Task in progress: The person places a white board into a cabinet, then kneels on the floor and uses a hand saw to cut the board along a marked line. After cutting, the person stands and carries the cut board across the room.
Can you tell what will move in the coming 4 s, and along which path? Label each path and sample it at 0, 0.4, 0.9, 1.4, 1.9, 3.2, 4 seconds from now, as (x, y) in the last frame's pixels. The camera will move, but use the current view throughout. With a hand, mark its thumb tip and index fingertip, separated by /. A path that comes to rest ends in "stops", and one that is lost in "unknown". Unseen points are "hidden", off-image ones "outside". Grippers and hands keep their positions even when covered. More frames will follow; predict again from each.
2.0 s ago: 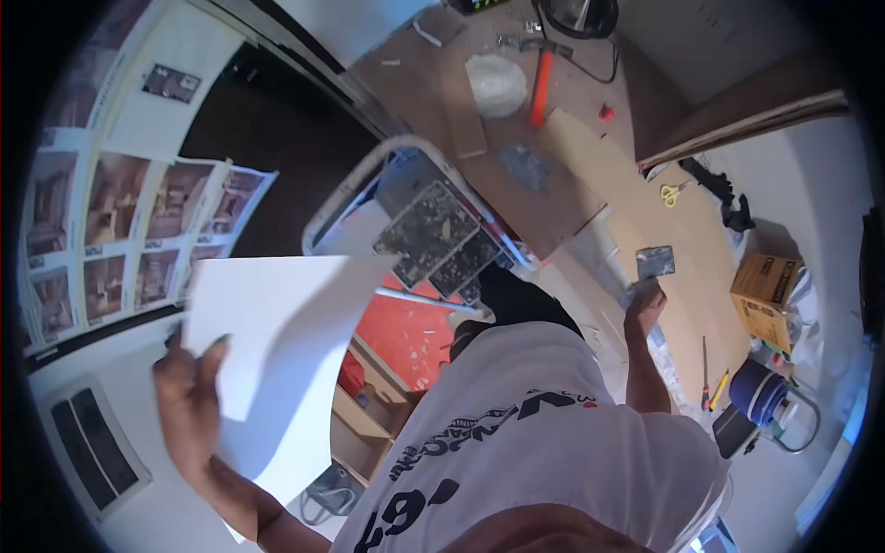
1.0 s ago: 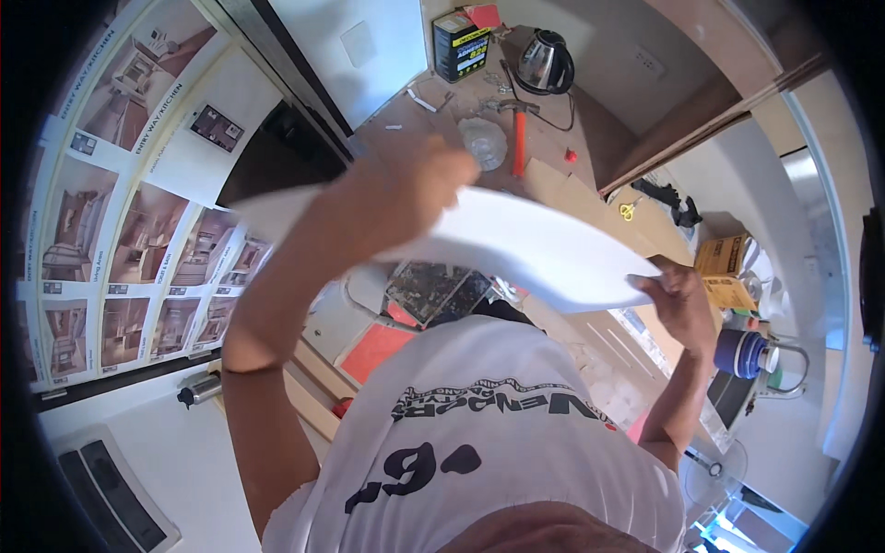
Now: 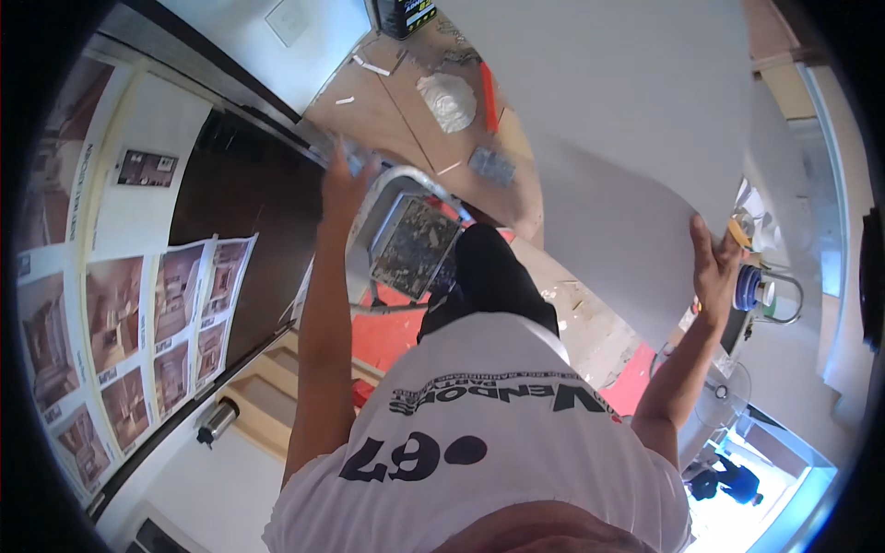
white laminate board: (629, 152) (595, 123) (599, 93) (713, 63) hidden hidden hidden
left hand: (377, 164)/(344, 135) (388, 209)/(370, 212) (375, 215)/(366, 208) outside unknown
right hand: (692, 220)/(701, 202) (672, 205)/(682, 183) (717, 211)/(717, 193) (805, 218)/(796, 206) unknown

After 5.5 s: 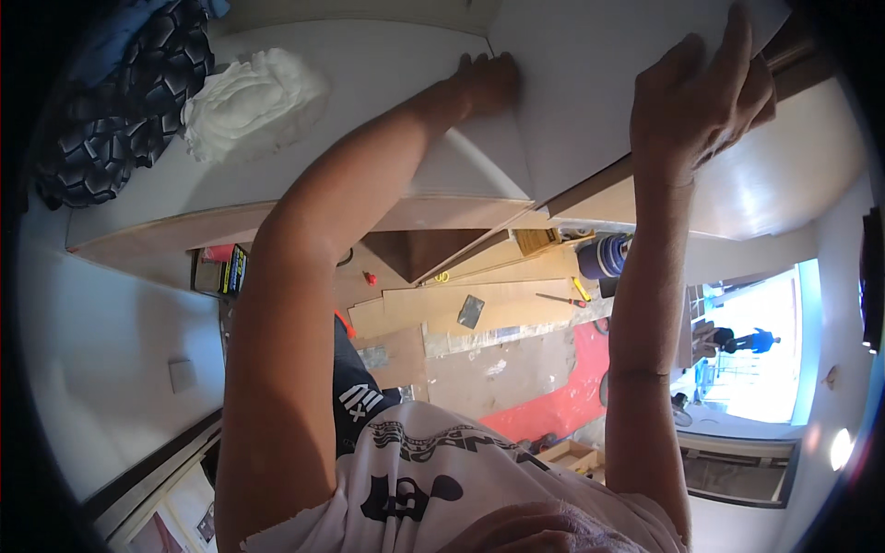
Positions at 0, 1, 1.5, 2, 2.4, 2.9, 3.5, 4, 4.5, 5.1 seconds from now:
white laminate board: (588, 76) (614, 45) (641, 29) (662, 13) (649, 21) (643, 35) (652, 31) (602, 128) (583, 103) (561, 75)
left hand: (509, 89)/(499, 70) (536, 149)/(507, 82) (530, 146)/(508, 75) (523, 151)/(509, 69) (525, 153)/(506, 74) (527, 157)/(506, 73) (530, 146)/(502, 77) (520, 139)/(508, 83) unknown
right hand: (688, 40)/(722, 11) (684, 67)/outside unknown

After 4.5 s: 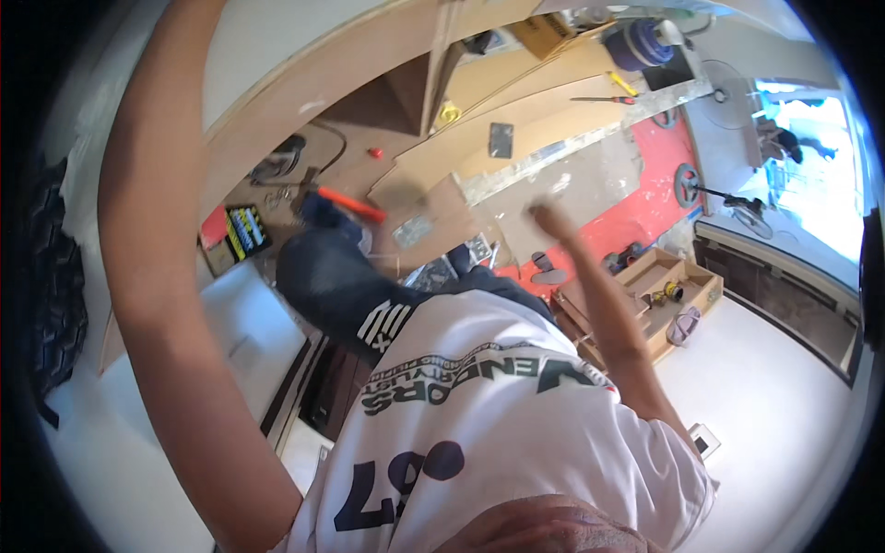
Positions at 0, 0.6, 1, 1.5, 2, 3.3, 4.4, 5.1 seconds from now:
right hand: (519, 209)/(517, 207) (576, 6)/outside unknown

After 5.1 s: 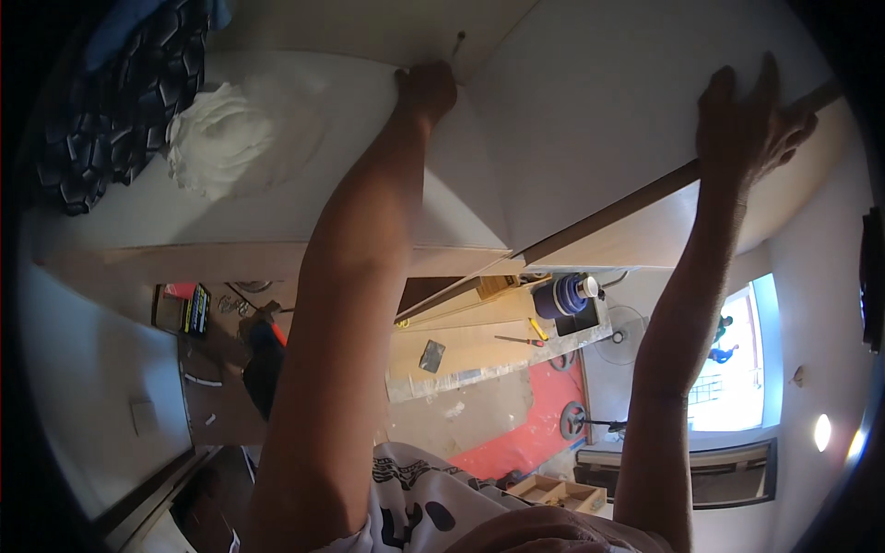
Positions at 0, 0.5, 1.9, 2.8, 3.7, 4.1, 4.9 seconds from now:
white laminate board: (602, 104) (620, 78) (642, 47) (640, 54) (585, 113) (592, 116) (642, 60)
left hand: (446, 84)/(444, 76) (457, 105)/(453, 99) (477, 111)/(479, 96) (466, 97)/(463, 95) (421, 54)/(421, 49) (435, 61)/(435, 61) (458, 93)/(461, 86)
right hand: (724, 63)/(768, 49) (721, 72)/(766, 56) (737, 96)/(792, 101) (752, 98)/(774, 97) (766, 96)/(776, 106) (758, 94)/(769, 111) unknown

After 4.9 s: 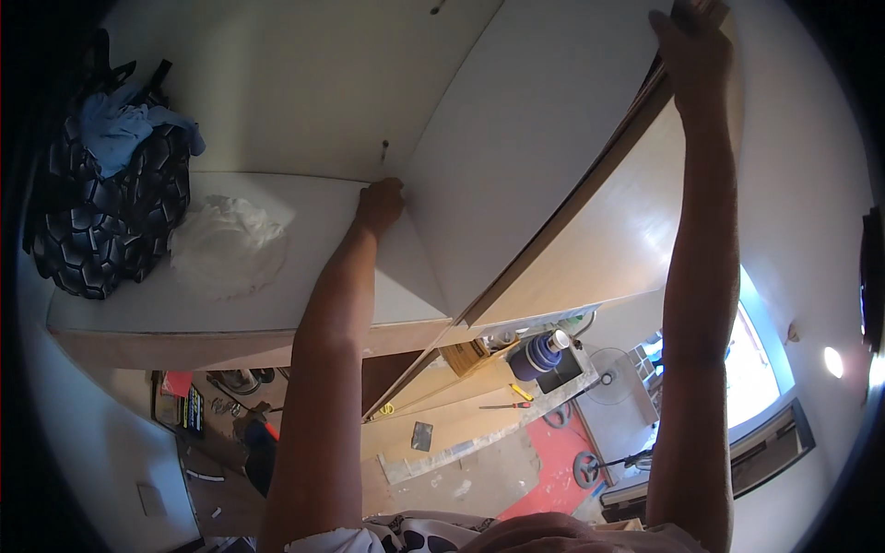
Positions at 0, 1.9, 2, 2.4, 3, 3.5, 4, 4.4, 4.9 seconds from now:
white laminate board: (532, 124) hidden hidden (615, 512) (610, 542) (575, 508) (582, 481) (600, 489) (612, 481)
left hand: (397, 193)/(400, 186) (374, 232)/(363, 217) (365, 224)/(357, 210) (353, 211)/(345, 198) (348, 213)/(343, 200) (331, 272)/(325, 258) (347, 317)/(340, 304) (470, 403)/(467, 394) (584, 468)/(589, 452)

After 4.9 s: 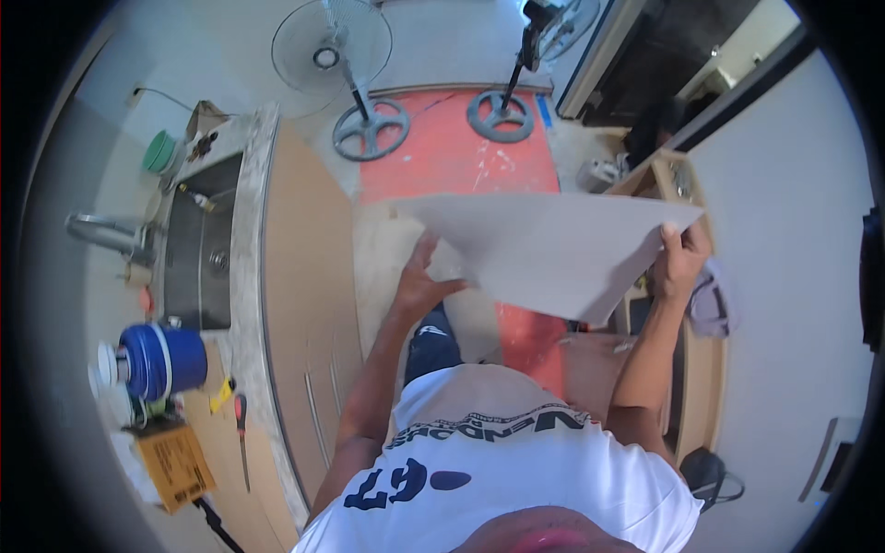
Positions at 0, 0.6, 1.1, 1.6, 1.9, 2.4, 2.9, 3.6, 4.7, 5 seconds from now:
white laminate board: (553, 246) (435, 123) (325, 278) (428, 498) (459, 473) (410, 323) (454, 98) outside outside outside
metal file with red and black handle: (242, 440) (242, 440) (242, 440) (242, 440) (240, 433) (417, 183) (545, 187) (493, 72) (512, 36) (537, 26)
left hand: (460, 280)/(428, 230) (389, 155)/(383, 151) (347, 307)/(350, 312) (486, 506)/(472, 510) (507, 494)/(494, 497) (446, 386)/(425, 373) (417, 137)/(418, 122) outside outside outside
right hand: (669, 221)/(671, 206) (512, 30)/(514, 25) (393, 124)/(368, 175) (220, 415)/(218, 417) (252, 419)/(247, 419) (436, 195)/(439, 193) (551, 204)/(553, 208) (486, 76)/(488, 83) (518, 30)/(519, 32) (534, 22)/(530, 24)

